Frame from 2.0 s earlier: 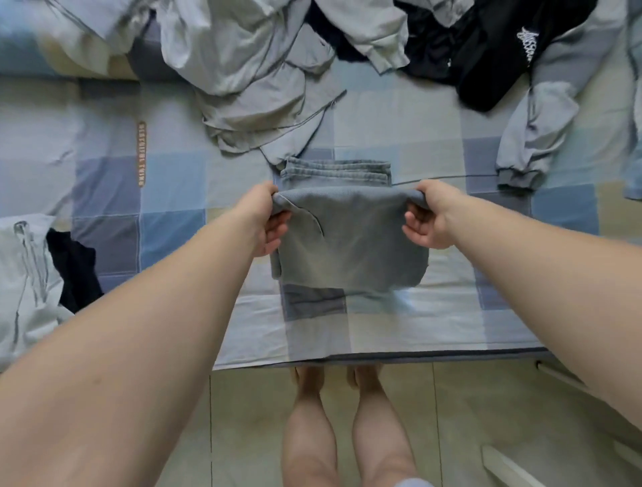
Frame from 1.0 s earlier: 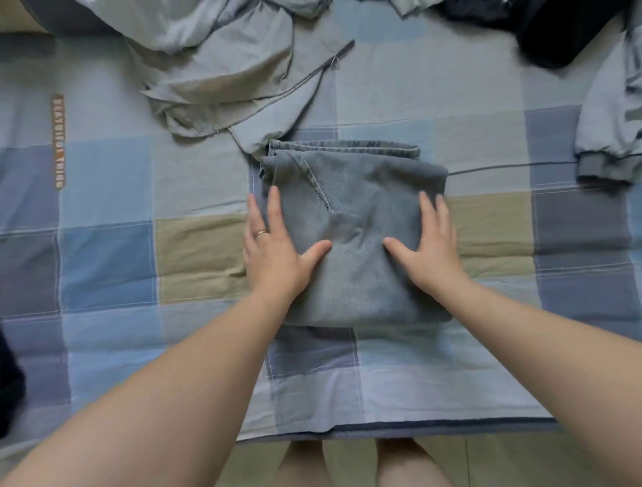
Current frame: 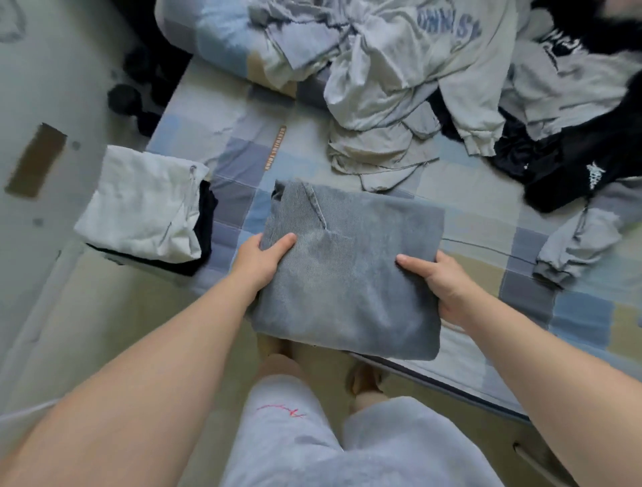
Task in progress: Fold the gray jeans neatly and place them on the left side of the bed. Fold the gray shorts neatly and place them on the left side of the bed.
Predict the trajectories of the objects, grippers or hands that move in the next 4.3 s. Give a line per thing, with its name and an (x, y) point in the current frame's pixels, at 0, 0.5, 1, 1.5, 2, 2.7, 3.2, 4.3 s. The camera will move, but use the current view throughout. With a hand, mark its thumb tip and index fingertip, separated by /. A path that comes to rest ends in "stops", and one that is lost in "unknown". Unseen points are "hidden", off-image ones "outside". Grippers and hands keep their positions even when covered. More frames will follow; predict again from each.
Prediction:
gray jeans: (349, 269) (144, 208) (126, 200) (141, 198) (105, 186) (105, 186) (105, 186) hidden
gray drawstring shorts: (299, 35) (299, 35) (299, 35) (299, 35) (299, 35) (299, 35) (299, 35) (298, 0)
left hand: (294, 232)/(284, 239) (98, 182)/(102, 190) (87, 180)/(71, 164) (139, 195)/(136, 174) (117, 188)/(124, 181) (162, 107)/(163, 61) (267, 36)/outside (297, 67)/(305, 60)
right hand: (393, 259)/(396, 251) (181, 206)/(193, 200) (156, 206)/(188, 199) (128, 223)/(156, 185) (125, 196)/(144, 180) (246, 171)/(269, 117) (360, 96)/(377, 29) (304, 70)/(307, 55)

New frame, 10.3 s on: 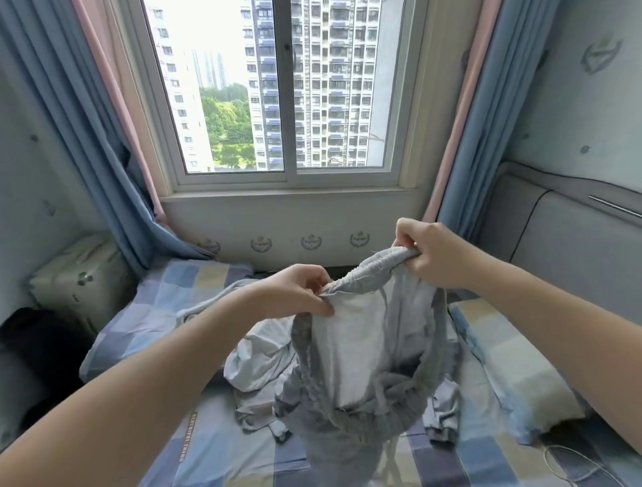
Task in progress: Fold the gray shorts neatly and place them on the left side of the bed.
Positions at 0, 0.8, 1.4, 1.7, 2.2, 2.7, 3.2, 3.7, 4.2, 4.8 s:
gray drawstring shorts: (366, 372) (319, 365) (296, 476) outside outside outside outside outside outside (354, 486)
left hand: (329, 315)/(327, 299) (196, 304)/(204, 303) (114, 417)/(140, 408) outside outside outside outside (265, 447)/(262, 460) (277, 416)/(276, 425) (309, 419)/(303, 412)
right hand: (414, 259)/(407, 250) (437, 264)/(427, 263) (468, 336)/(451, 335) (475, 408)/(453, 401) outside/(485, 465) outside outside (441, 401)/(450, 407) (382, 400)/(383, 405) (386, 414)/(391, 405)

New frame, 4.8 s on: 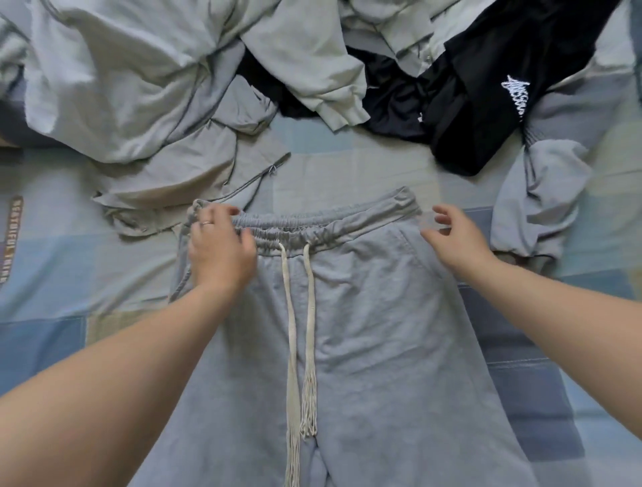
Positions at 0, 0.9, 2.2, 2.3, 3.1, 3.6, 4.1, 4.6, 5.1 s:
gray drawstring shorts: (331, 351) (386, 366) (234, 359) (237, 356) (224, 384) (232, 380) (228, 389) outside outside
left hand: (245, 231)/(233, 215) (429, 226)/(419, 226) (175, 352)/(156, 302) (169, 388)/(151, 352) outside/(130, 481) outside outside outside outside
right hand: (421, 227)/(434, 207) (477, 394)/(478, 391) outside/(195, 437) outside/(201, 464) outside/(291, 462) outside outside outside (268, 486)/outside

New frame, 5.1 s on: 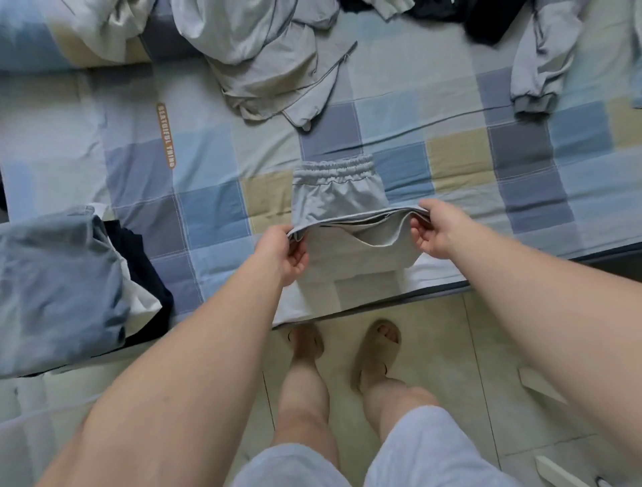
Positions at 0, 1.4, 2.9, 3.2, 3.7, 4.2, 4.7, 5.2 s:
gray drawstring shorts: (351, 221) (321, 218) (30, 291) (13, 301) (13, 301) (13, 301) (13, 301) hidden
left hand: (297, 232)/(305, 231) (254, 197)/(247, 206) outside outside outside outside (347, 9)/outside outside
right hand: (415, 204)/(413, 209) (355, 185)/(353, 182) (27, 232)/(31, 230) (11, 274)/outside (18, 299)/(14, 255) (40, 210)/(41, 137) (463, 15)/outside outside

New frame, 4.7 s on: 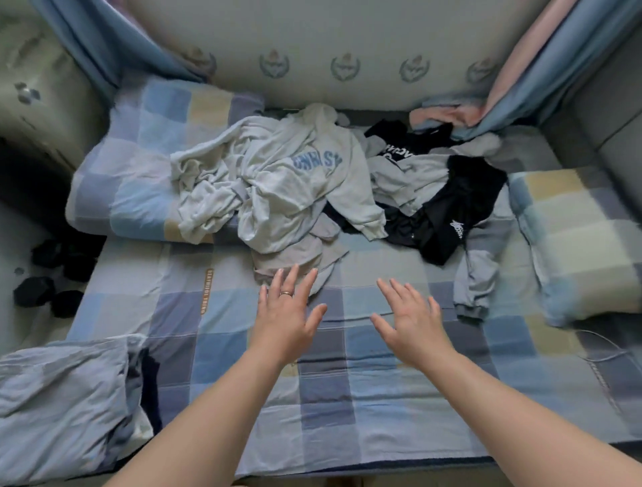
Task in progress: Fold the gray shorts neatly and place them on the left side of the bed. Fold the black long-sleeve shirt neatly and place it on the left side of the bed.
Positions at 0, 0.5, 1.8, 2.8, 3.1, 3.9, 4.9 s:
off-white sweatshirt with blue lettering: (281, 176) (281, 176) (281, 176) (281, 176) (293, 181) (292, 180) (286, 184)
left hand: (322, 301)/(313, 266) (440, 258)/(437, 233) (381, 227)/(381, 213) (264, 205)/(250, 187) (218, 215)/(217, 211) (277, 213)/(275, 212) (344, 225)/(344, 226)
right hand: (373, 311)/(380, 275) (490, 297)/(501, 274) (387, 234)/(392, 220) (335, 255)/(335, 242) (305, 234)/(301, 220) (335, 239)/(333, 227) (372, 222)/(368, 222)

